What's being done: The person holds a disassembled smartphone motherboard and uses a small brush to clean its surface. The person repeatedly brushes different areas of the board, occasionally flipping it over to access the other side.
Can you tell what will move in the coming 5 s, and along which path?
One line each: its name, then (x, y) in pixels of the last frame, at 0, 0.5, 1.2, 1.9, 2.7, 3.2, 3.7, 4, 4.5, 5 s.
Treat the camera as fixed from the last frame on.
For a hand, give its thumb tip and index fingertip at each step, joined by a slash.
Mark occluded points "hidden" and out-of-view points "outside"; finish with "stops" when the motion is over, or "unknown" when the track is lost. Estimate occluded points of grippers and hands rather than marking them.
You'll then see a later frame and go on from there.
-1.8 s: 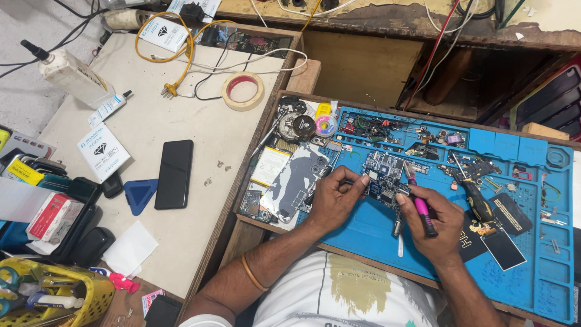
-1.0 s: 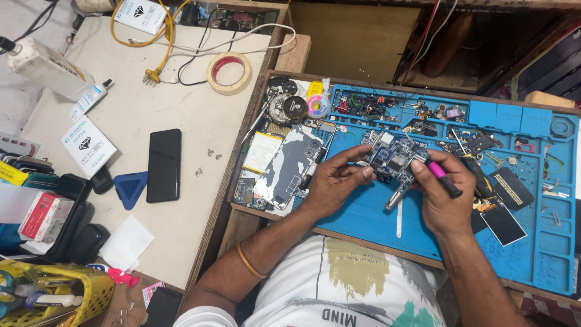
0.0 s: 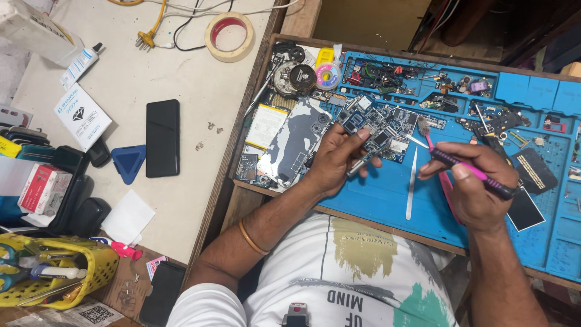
blue smartphone motherboard: (370, 130) (374, 130) (379, 132) (379, 149) (382, 148) (381, 148) (381, 133) (370, 129) stops
pink and black precision screwdriver: (466, 169) (455, 171) (463, 174) (454, 188) (464, 181) (454, 186) (460, 179) (463, 170) (459, 173) (452, 175)
left hand: (364, 131)/(368, 131) (371, 136)/(373, 133) (375, 141)/(376, 137) (386, 155)/(395, 131) (384, 155)/(396, 133) (384, 156)/(395, 132) (383, 147)/(386, 139) (368, 135)/(369, 133) stops
right hand: (455, 167)/(441, 150) (436, 163)/(430, 148) (445, 164)/(436, 155) (434, 174)/(429, 158) (444, 164)/(438, 153) (433, 170)/(427, 158) (442, 167)/(436, 152) (444, 160)/(437, 149) (437, 162)/(430, 151) (431, 163)/(426, 153)

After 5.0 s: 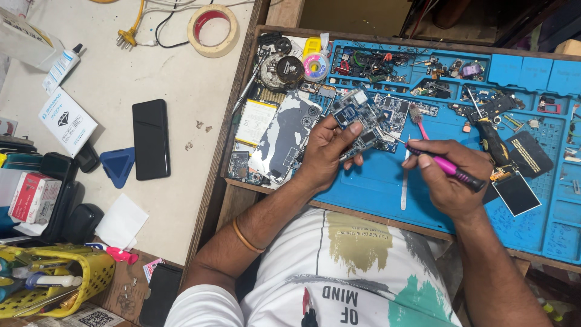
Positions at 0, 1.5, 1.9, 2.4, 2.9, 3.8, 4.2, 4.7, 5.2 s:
blue smartphone motherboard: (360, 121) (365, 129) (368, 133) (372, 142) (377, 153) (362, 138) (356, 140) (348, 131) (345, 127)
pink and black precision screwdriver: (442, 163) (473, 155) (477, 158) (497, 161) (487, 154) (464, 153) (449, 149) (431, 150) (414, 149)
left hand: (356, 127)/(362, 124) (364, 140)/(367, 137) (367, 149)/(369, 140) (371, 158)/(372, 145) (379, 168)/(380, 151) (339, 121)/(366, 116) (358, 136)/(365, 124) (354, 128)/(360, 103) (358, 134)/(352, 100)
right hand: (421, 153)/(415, 143) (451, 150)/(440, 142) (458, 154)/(445, 149) (482, 151)/(458, 155) (464, 145)/(444, 155) (448, 151)/(436, 145) (436, 147)/(422, 142) (437, 148)/(426, 131) (411, 149)/(409, 140)

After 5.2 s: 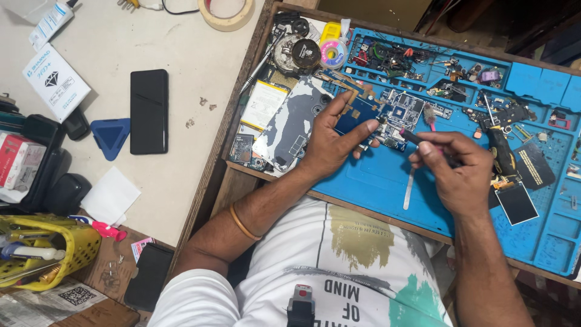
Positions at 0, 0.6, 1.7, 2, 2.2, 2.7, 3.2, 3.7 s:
blue smartphone motherboard: (360, 116) (365, 115) (374, 118) (384, 122) (386, 125) stops
pink and black precision screwdriver: (427, 145) (416, 144) (433, 162) (450, 158) (437, 162) stops
left hand: (373, 125)/(369, 89) (376, 127)/(374, 93) (370, 128)/(370, 90) (373, 132)/(379, 97) (377, 136)/(383, 98) (378, 137)/(384, 102) (381, 139)/(388, 106) (378, 137)/(384, 102)
right hand: (423, 146)/(421, 136) (416, 146)/(409, 140) (429, 218)/(417, 140) (420, 149)/(422, 137) (410, 150)/(415, 136) stops

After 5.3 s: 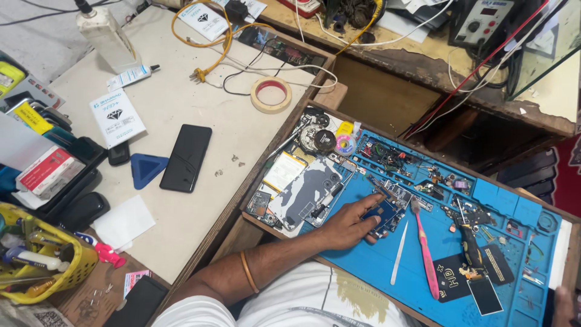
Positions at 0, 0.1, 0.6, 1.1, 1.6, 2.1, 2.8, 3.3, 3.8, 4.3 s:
blue smartphone motherboard: (386, 213) (386, 211) (382, 213) (396, 216) (401, 211) (404, 227) (396, 202) (393, 197) (401, 210) (402, 214)
pink and black precision screwdriver: hidden hidden hidden hidden hidden hidden hidden (444, 251) (433, 245) (441, 247)
left hand: (378, 220)/(386, 195) (380, 217)/(388, 192) (378, 219)/(386, 195) (390, 224)/(396, 201) (396, 216)/(403, 198) (401, 228)/(409, 216) (395, 207)/(398, 191) (391, 206)/(392, 185) (399, 216)/(405, 199) (401, 217)/(407, 205)
right hand: (558, 272)/(558, 271) (553, 273)/(553, 273) (553, 289)/(555, 289) (542, 285)/(546, 284) (545, 318)/(551, 315) (516, 285)/(525, 276) (458, 239)/(467, 218) (429, 229)/(429, 219) (417, 228)/(426, 220) (428, 225)/(432, 218)

